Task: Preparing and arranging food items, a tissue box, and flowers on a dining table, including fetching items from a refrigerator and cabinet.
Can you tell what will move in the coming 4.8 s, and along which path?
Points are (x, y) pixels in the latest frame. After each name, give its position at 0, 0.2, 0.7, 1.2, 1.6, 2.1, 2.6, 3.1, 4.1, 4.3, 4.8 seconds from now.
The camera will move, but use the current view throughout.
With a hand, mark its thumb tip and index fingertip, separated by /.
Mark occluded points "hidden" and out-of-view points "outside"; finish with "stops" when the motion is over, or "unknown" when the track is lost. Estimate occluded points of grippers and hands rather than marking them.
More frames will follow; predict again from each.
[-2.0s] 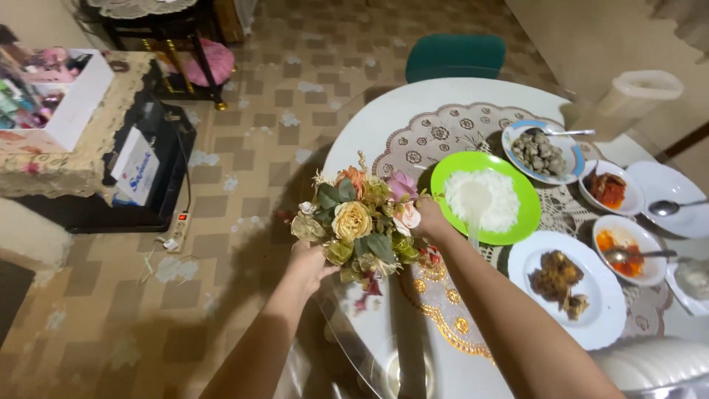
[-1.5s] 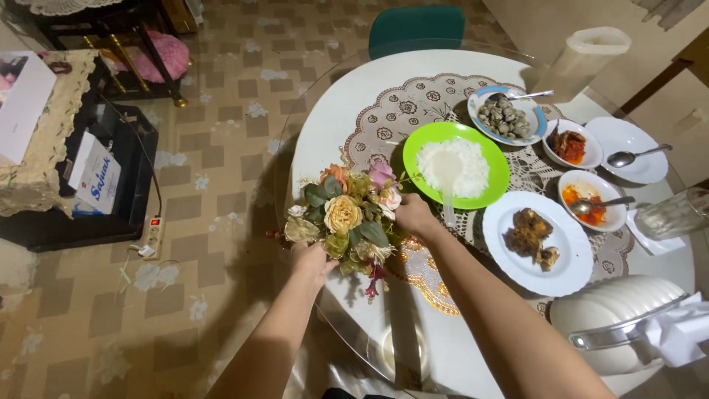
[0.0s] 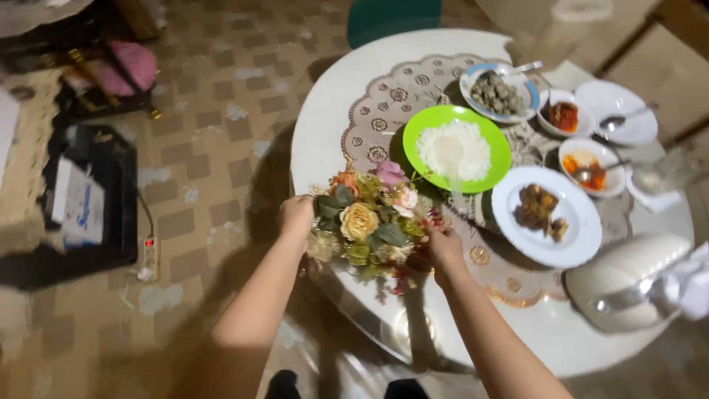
artificial flower arrangement: (366, 225) (368, 228) (366, 224) (366, 216) (369, 208) (359, 205) (357, 201) (354, 202) (351, 192) stops
left hand: (308, 198)/(313, 201) (323, 199)/(333, 203) (334, 208)/(339, 211) (337, 200)/(345, 178) (330, 196)/(353, 186) (339, 185)/(356, 187) (336, 176)/(357, 173) (338, 171)/(354, 178) (347, 145)/(353, 162) (350, 137)/(356, 155) (344, 136)/(359, 149)
right hand: (428, 228)/(426, 228) (426, 239)/(414, 246) (409, 265)/(404, 252) (402, 252)/(399, 249) (402, 251)/(390, 251) (389, 250)/(378, 244) (386, 246)/(375, 243) (390, 247)/(374, 243) (389, 241)/(370, 238) (399, 245)/(385, 246) (382, 216)/(398, 237)

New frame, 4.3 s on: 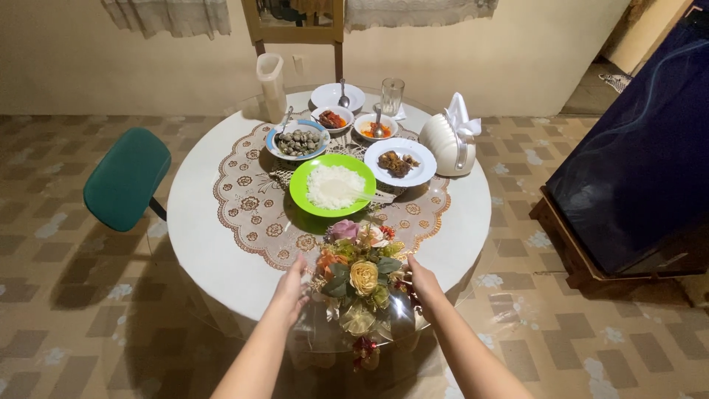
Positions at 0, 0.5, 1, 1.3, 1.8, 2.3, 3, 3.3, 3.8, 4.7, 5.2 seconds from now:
left hand: (300, 259)/(305, 266) (323, 254)/(318, 254) (323, 265)/(319, 270) (314, 281)/(310, 287) (328, 286)/(333, 292) (341, 299)/(316, 289) (345, 281)/(337, 266) (318, 259)/(305, 256) (310, 261)/(307, 273) (401, 196)/(389, 190) (439, 183)/(427, 178)
right hand: (412, 257)/(400, 272) (394, 256)/(402, 257) (394, 266)/(399, 276) (417, 281)/(423, 280) (370, 306)/(369, 304) (390, 291)/(405, 292) (384, 284)/(371, 259) (404, 253)/(408, 253) (400, 258)/(394, 275) (468, 200)/(465, 201) (508, 179)/(504, 181)

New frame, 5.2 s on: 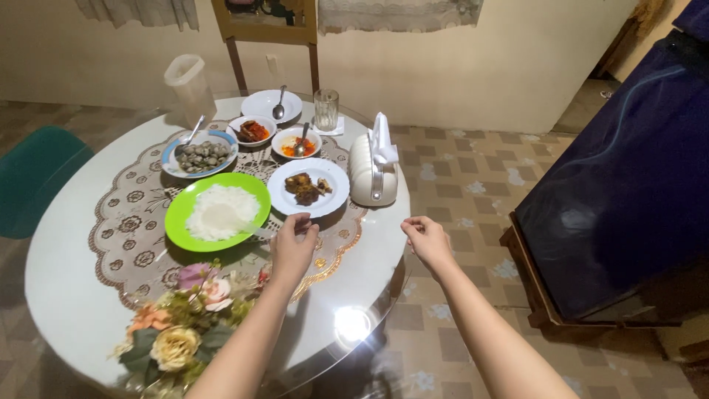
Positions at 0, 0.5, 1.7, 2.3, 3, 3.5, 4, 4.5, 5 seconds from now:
cream ribbed tissue box: (374, 171) (374, 171) (385, 183) (387, 180) (385, 184) (385, 184) (385, 184) hidden hidden
left hand: (315, 225)/(306, 216) (352, 186)/(343, 176) (363, 185)/(362, 174) (370, 185)/(362, 169) (374, 156)/(366, 167) (410, 118)/(403, 119) (465, 104)/(452, 104) (472, 82)/(463, 85) (492, 56)/(487, 62)
right hand: (404, 224)/(406, 224) (405, 183)/(404, 183) (407, 186)/(407, 182) (411, 183)/(412, 178) (397, 139)/(396, 136) (431, 117)/(427, 116) (498, 104)/(490, 106) (534, 89)/(526, 93) (558, 62)/(553, 67)

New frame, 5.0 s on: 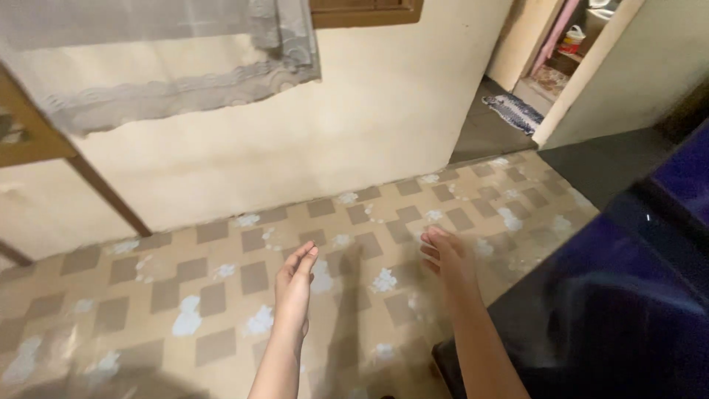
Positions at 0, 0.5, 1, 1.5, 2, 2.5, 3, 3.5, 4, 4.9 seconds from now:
blue lower refrigerator door: (604, 327) (604, 327) (604, 327) (604, 327) (604, 327) (604, 327) (604, 327) outside outside outside
left hand: (313, 251)/(313, 243) (372, 166)/(369, 166) (379, 119)/(381, 121) (440, 115)/(441, 120) (482, 123)/(489, 131) (470, 140)/(482, 151) (489, 160)/(503, 170) (487, 174)/(498, 184) (498, 196)/(507, 208) (518, 241)/(527, 256)
right hand: (434, 234)/(429, 228) (468, 162)/(463, 164) (477, 135)/(477, 140) (523, 150)/(524, 154) (536, 176)/(544, 184) (518, 224)/(545, 235) (573, 215)/(644, 204) (595, 215)/(649, 230) (513, 226)/(539, 220) (536, 311)/(548, 323)

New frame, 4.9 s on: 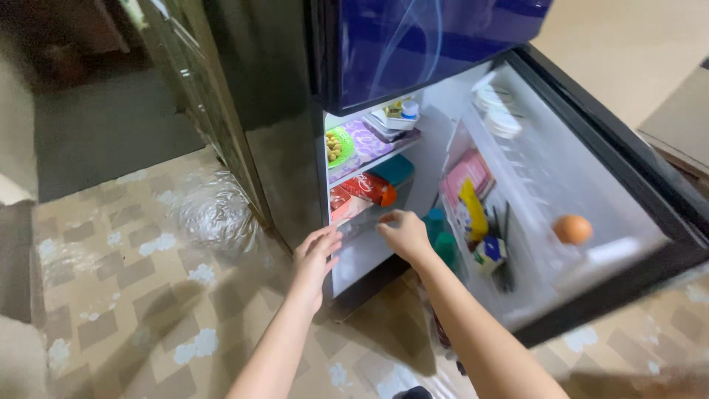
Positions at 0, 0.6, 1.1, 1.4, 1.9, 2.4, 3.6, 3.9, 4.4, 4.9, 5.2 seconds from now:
blue lower refrigerator door: (543, 227) (543, 227) (543, 227) (543, 227) (543, 227) (543, 227) (543, 227) (543, 227) (633, 237) (596, 228) (561, 228)
green basket of longan fruit: (335, 147) (335, 147) (335, 147) (339, 154) (371, 161) (404, 187) (518, 275) (570, 263) (592, 255) (509, 291) (457, 314)
left hand: (328, 234)/(334, 229) (338, 177)/(333, 177) (318, 173)/(312, 170) (319, 176)/(317, 171) (341, 190)/(328, 182) (364, 223)/(351, 212) (348, 240)/(358, 222) (384, 236)/(386, 225) (408, 236)/(413, 224) (352, 275)/(359, 256) (314, 298)/(321, 271)
right hand: (381, 228)/(384, 222) (349, 177)/(345, 177) (340, 162)/(336, 164) (344, 164)/(344, 162) (382, 172)/(384, 175) (421, 182)/(411, 182) (518, 172)/(515, 175) (568, 197)/(580, 165) (568, 220)/(579, 192) (534, 215)/(549, 198) (484, 213)/(495, 194)

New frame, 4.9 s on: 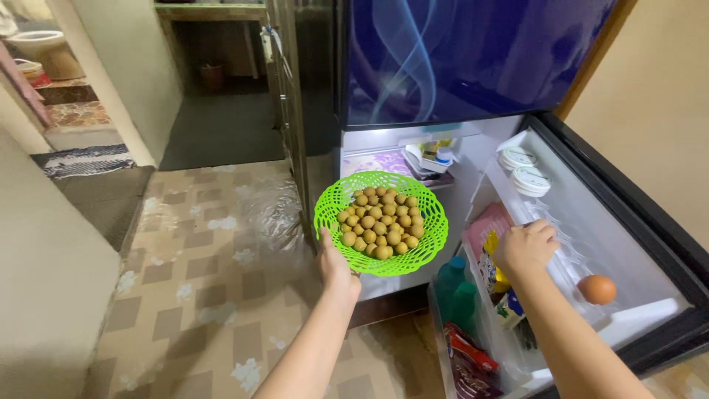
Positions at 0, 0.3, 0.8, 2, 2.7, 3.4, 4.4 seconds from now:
blue lower refrigerator door: (565, 272) (530, 261) (464, 236) (409, 212) (408, 209) (394, 205) hidden
green basket of longan fruit: (380, 223) (348, 223) (289, 225) (270, 200) (257, 201) (230, 213) (105, 362)
left hand: (321, 231)/(337, 226) (288, 235)/(305, 227) (226, 240)/(246, 237) (210, 212)/(229, 210) (197, 217)/(217, 215) (167, 235)/(188, 229) outside
right hand: (506, 245)/(527, 234) (459, 231)/(475, 219) (361, 222)/(373, 210) (337, 172)/(340, 131) (336, 185)/(338, 142) (283, 185)/(268, 194) (130, 275)/(118, 294)

